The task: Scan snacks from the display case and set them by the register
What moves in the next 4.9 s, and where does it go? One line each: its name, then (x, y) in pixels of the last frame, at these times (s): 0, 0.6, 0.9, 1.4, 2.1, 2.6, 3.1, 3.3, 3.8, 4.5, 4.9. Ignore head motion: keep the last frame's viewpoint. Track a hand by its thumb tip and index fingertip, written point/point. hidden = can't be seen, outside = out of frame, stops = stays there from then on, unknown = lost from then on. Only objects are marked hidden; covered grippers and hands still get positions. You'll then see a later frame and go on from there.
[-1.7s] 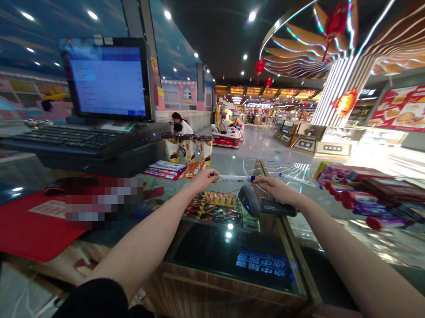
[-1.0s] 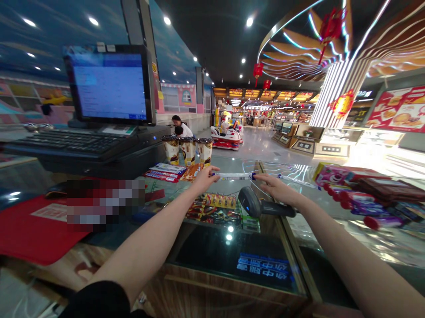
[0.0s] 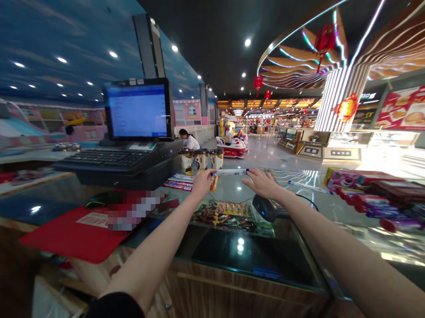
white and blue snack stick: (230, 171) (194, 176) (184, 180) (182, 184) (184, 183) (183, 183) (185, 179) stops
left hand: (210, 177)/(216, 172) (175, 184)/(184, 173) (166, 185)/(175, 176) (161, 187)/(170, 183) (164, 188)/(171, 185) (165, 189)/(173, 184) (170, 186)/(178, 182) (180, 184)/(187, 180) (211, 178)/(214, 177) (248, 174)/(251, 175) (263, 177)/(265, 177)
right hand: (242, 180)/(243, 175) (202, 187)/(206, 183) (191, 189)/(196, 186) (187, 190)/(194, 194) (192, 194)/(194, 192) (192, 196)/(192, 189) (195, 194)/(195, 190) (201, 192)/(200, 189) (230, 184)/(226, 181) (282, 182)/(275, 181) (306, 186)/(300, 184)

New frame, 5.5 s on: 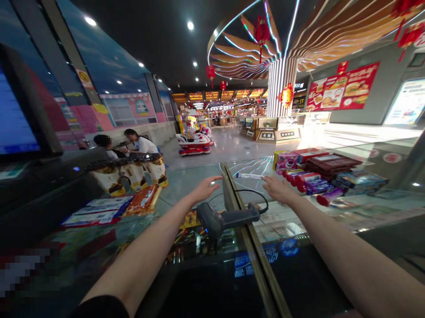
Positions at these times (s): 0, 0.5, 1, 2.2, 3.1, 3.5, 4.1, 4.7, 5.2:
white and blue snack stick: (251, 177) (237, 182) (236, 184) (218, 180) (188, 195) stops
left hand: (219, 186)/(223, 179) (221, 187)/(224, 178) (221, 190)/(224, 184) (201, 188)/(202, 180) (171, 202)/(174, 196) (173, 208)/(175, 202) (170, 207)/(171, 202) stops
right hand: (264, 184)/(261, 178) (253, 181)/(248, 182) (252, 180)/(247, 186) (242, 174)/(234, 181) (210, 188)/(203, 193) (209, 193)/(203, 199) (227, 235)/(213, 211) (232, 236)/(225, 217) (226, 229)/(219, 214)

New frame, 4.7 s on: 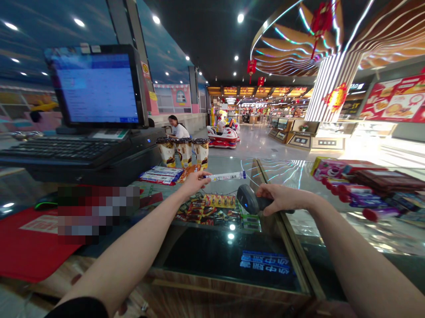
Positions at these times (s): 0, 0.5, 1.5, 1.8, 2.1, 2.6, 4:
white and blue snack stick: (227, 177) (227, 177) (228, 177) (228, 177) (227, 177) (215, 167) (161, 171)
left hand: (214, 180)/(213, 177) (215, 180)/(213, 177) (214, 180)/(213, 177) (214, 180)/(213, 177) (215, 181)/(214, 178) (203, 169)/(197, 164) (148, 171)/(153, 166)
right hand: (266, 215)/(260, 200) (262, 208)/(256, 195) (259, 199)/(254, 194) (260, 178)/(255, 178) (252, 182)/(244, 180) (240, 175)/(234, 169) (183, 178)/(183, 178)

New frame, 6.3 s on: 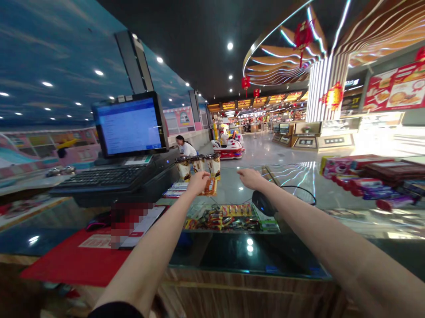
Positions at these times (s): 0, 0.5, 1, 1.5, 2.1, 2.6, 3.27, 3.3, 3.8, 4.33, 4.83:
red candy tube: hidden hidden hidden hidden (360, 179) (361, 175) (352, 175) (352, 175) (346, 174) (330, 173) (310, 169)
left hand: (207, 178)/(210, 176) (236, 173)/(239, 172) (270, 165)/(272, 165) (309, 170)/(311, 170) (344, 177)/(347, 172) (353, 178)/(350, 174) (344, 181)/(338, 176) (344, 181)/(337, 176) (336, 180)/(331, 174) (321, 176)/(314, 169) (299, 170)/(296, 166)
right hand: (242, 177)/(237, 174) (274, 175)/(267, 172) (315, 175)/(305, 172) unknown

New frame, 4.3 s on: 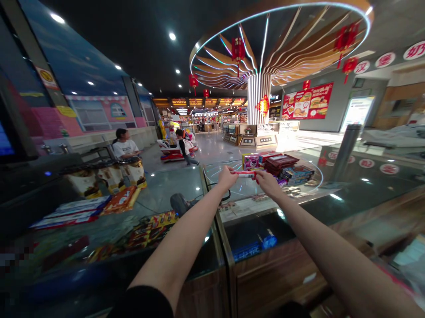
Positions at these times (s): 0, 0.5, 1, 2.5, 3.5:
black handheld barcode scanner: (187, 206) (187, 206) (187, 206) (187, 206) (193, 212)
red candy tube: (243, 173) (228, 172) (205, 172) (177, 193) (174, 195)
left hand: (238, 176)/(234, 171) (221, 174)/(219, 170) (200, 175)/(198, 171) (169, 199)/(171, 192) (166, 201)/(169, 195)
right hand: (258, 176)/(252, 174) (242, 174)/(236, 173) (220, 176)/(214, 176) (185, 184)/(188, 197) (201, 222)/(196, 208)

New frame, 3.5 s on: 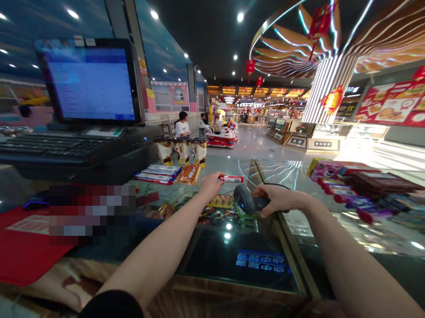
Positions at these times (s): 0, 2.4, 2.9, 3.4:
red candy tube: (231, 178) (226, 179) (225, 173) (208, 164)
left hand: (223, 182)/(226, 176) (217, 181)/(216, 177) (215, 177)/(218, 171) (200, 167)/(202, 161)
right hand: (263, 216)/(255, 199) (236, 175)/(236, 180) (234, 167)/(234, 176) (215, 162)/(212, 170)

